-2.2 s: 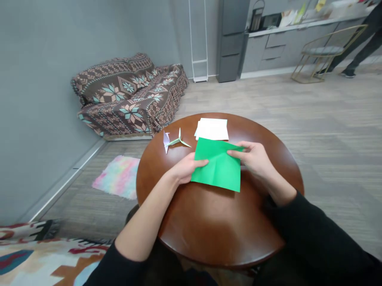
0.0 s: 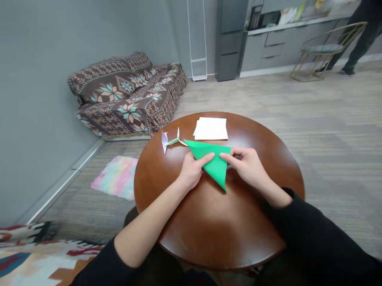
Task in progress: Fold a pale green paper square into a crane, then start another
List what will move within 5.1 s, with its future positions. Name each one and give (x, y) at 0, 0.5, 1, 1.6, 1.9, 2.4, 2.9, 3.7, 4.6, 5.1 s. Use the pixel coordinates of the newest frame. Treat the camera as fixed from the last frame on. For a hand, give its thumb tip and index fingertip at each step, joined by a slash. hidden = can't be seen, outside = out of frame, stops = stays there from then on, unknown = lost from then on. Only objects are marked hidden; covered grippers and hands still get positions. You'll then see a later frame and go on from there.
green paper square: (214, 160) (214, 161) (213, 161) (213, 163) (212, 164) (216, 171) (215, 169) (210, 173) (209, 169) (209, 169)
left hand: (215, 154)/(212, 151) (216, 154)/(211, 153) (215, 155)/(210, 153) (215, 155)/(210, 153) (216, 156)/(210, 155) (221, 173)/(221, 165) (223, 179)/(224, 162) (218, 182)/(222, 166) (218, 178)/(219, 162) unknown
right hand: (220, 155)/(228, 164) (220, 155)/(224, 166) (220, 155)/(224, 166) (221, 153)/(224, 165) (220, 157)/(227, 163) (224, 162)/(228, 169) (235, 158)/(234, 158) (226, 166)/(228, 164) (217, 185)/(222, 179) (215, 201)/(218, 184)

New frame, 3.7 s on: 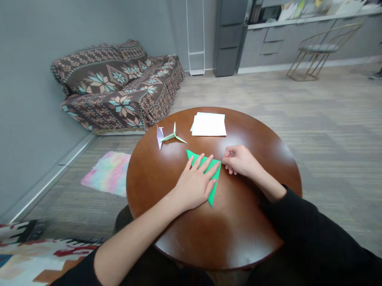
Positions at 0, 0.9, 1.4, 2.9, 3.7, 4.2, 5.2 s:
green paper square: (208, 171) (207, 167) (207, 167) (206, 193) stops
right hand: (224, 164)/(226, 162) (215, 184)/(219, 178) (212, 200)/(216, 183) (233, 189)/(235, 186) (225, 187)/(228, 182) stops

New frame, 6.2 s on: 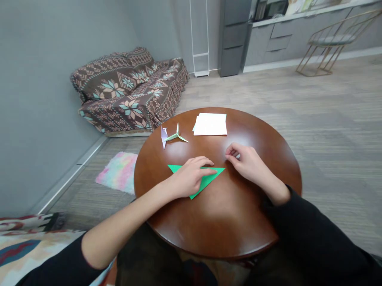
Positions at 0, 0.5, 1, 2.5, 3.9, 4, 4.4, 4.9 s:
green paper square: (198, 178) (196, 172) (219, 177) (217, 193) (194, 164) (195, 164) (195, 163) (207, 167)
left hand: (200, 176)/(218, 174) (207, 159)/(211, 162) (212, 149)/(213, 153) (210, 152)/(208, 156) (203, 176)/(211, 165) (202, 176)/(210, 164) (201, 174)/(210, 167) (218, 185)/(217, 189)
right hand: (228, 157)/(228, 158) (228, 150)/(224, 151) (220, 157)/(222, 162) (206, 156)/(211, 161) (220, 161)/(223, 165) (221, 160)/(224, 162) (218, 163)/(223, 163) (218, 159)/(223, 159)

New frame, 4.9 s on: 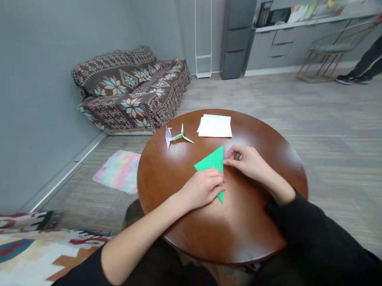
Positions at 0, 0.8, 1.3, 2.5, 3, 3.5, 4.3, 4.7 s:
green paper square: (213, 168) (218, 181) (212, 183) stops
left hand: (225, 187)/(223, 192) (220, 175)/(217, 165) (217, 177)/(215, 153) (216, 171)/(215, 152) (216, 171)/(214, 151) (217, 174)/(216, 148) (213, 195)/(221, 184) (211, 196)/(222, 185)
right hand: (224, 161)/(229, 161) (219, 149)/(223, 152) (215, 154)/(221, 155) (218, 176)/(225, 180) (223, 208)/(232, 214) (222, 185)/(235, 189) (224, 173)/(225, 177) (230, 158)/(231, 162)

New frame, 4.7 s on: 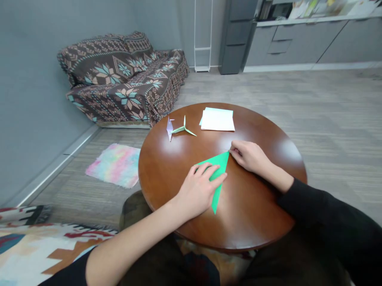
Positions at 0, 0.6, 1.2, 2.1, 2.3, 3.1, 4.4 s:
green paper square: (215, 175) (211, 170) (211, 169) (225, 153) (224, 149) (210, 155) (210, 161)
left hand: (215, 187)/(225, 176) (214, 179)/(212, 172) (206, 202)/(217, 173) (195, 149)/(195, 145) (216, 158)/(214, 144) (203, 147)/(205, 143) (214, 162)/(212, 153)
right hand: (233, 150)/(234, 154) (218, 166)/(215, 163) (216, 170)/(209, 162) (223, 143)/(228, 147) (221, 139)/(231, 145) (218, 153)/(213, 148) (222, 160)/(216, 140)

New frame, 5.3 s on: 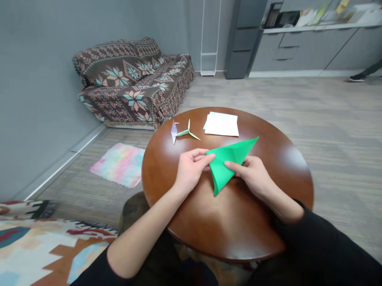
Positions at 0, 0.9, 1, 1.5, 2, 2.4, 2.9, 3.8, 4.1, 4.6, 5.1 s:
green paper square: (227, 160) (225, 169) (225, 170) (226, 170) (223, 168) (223, 169) (221, 171) (219, 165) stops
left hand: (217, 155)/(214, 154) (213, 166)/(210, 167) (212, 167)/(209, 168) (203, 180)/(216, 175) (206, 172)/(210, 168) (195, 180)/(210, 173) (198, 195)/(214, 187) (198, 187)/(214, 186) (198, 187)/(214, 186) (198, 188)/(215, 185) (201, 185)/(217, 183)
right hand: (224, 163)/(225, 165) (221, 166)/(226, 162) (221, 167)/(227, 161) (229, 163)/(226, 143) (222, 173)/(216, 161) (223, 174)/(213, 168) (227, 179)/(211, 179) (217, 178)/(214, 175) (215, 177)/(213, 173) (215, 177)/(213, 172) (222, 171)/(219, 167)

